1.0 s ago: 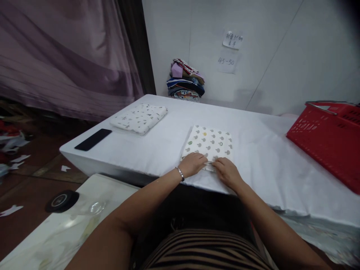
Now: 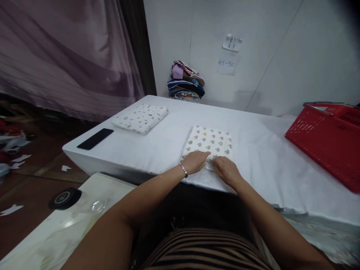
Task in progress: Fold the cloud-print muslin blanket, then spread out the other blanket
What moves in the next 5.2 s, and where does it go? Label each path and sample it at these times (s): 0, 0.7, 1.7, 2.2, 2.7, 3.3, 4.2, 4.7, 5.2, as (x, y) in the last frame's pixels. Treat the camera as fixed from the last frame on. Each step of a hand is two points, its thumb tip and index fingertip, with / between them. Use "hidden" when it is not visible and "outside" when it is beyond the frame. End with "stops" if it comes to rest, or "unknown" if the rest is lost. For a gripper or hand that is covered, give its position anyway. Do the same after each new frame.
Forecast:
left hand: (204, 161)/(210, 154) (202, 162)/(205, 162) (204, 165)/(204, 161) (204, 166)/(203, 162) (204, 165)/(203, 161) (203, 164)/(204, 161) (203, 168)/(201, 168) (204, 164)/(202, 167) (204, 162)/(204, 159)

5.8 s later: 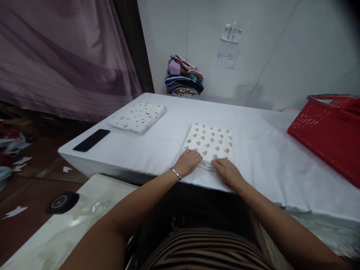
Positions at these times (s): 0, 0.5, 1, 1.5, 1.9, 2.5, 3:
left hand: (199, 160)/(201, 160) (203, 164)/(205, 158) (200, 161)/(203, 159) (197, 161)/(202, 159) (191, 159)/(195, 158) (209, 164)/(212, 153) (209, 151)/(208, 144)
right hand: (216, 167)/(210, 163) (218, 166)/(211, 160) (216, 167)/(209, 162) (216, 167)/(209, 163) (215, 167)/(208, 163) (214, 158)/(209, 149) (210, 152)/(213, 143)

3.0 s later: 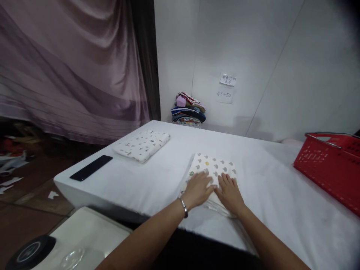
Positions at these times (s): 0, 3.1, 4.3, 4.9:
left hand: (214, 188)/(212, 179) (194, 168)/(189, 173) (206, 169)/(199, 160) (210, 166)/(202, 158)
right hand: (214, 188)/(218, 177) (229, 175)/(232, 173) (216, 168)/(218, 161) (214, 168)/(217, 161)

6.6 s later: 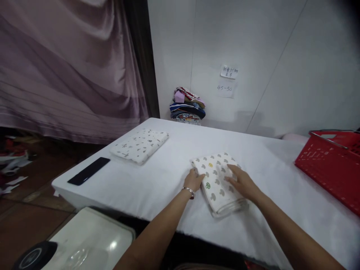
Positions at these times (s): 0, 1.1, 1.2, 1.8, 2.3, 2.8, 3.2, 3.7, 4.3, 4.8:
left hand: (203, 174)/(195, 169) (193, 162)/(196, 157) (193, 162)/(196, 157) (193, 163)/(195, 159) (202, 189)/(203, 187) (217, 210)/(217, 207) (220, 211)/(219, 206) (220, 208)/(220, 206) (221, 207)/(221, 208) (225, 209)/(222, 204)
right hand: (229, 179)/(228, 167) (223, 188)/(223, 176) (229, 186)/(230, 174) (237, 188)/(238, 178) (229, 199)/(225, 189) (233, 209)/(228, 201) (230, 208)/(224, 200) (229, 204)/(224, 200) (231, 205)/(225, 202) (232, 205)/(225, 199)

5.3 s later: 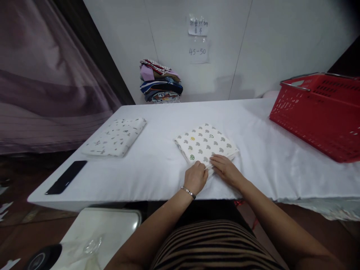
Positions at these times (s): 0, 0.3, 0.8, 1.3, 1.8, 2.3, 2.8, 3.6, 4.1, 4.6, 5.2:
left hand: (206, 170)/(205, 171) (209, 172)/(206, 170) (208, 170)/(206, 171) (210, 172)/(207, 169) (209, 172)/(207, 171) (206, 174)/(206, 173) (205, 175)/(205, 174) (198, 162)/(196, 164) (183, 142)/(180, 144) stops
right hand: (215, 168)/(208, 163) (215, 167)/(209, 165) (217, 170)/(210, 164) (215, 167)/(209, 165) (219, 165)/(213, 163) (230, 155)/(223, 152) (229, 141)/(228, 140) (217, 135)/(221, 139) (207, 126)/(210, 131) stops

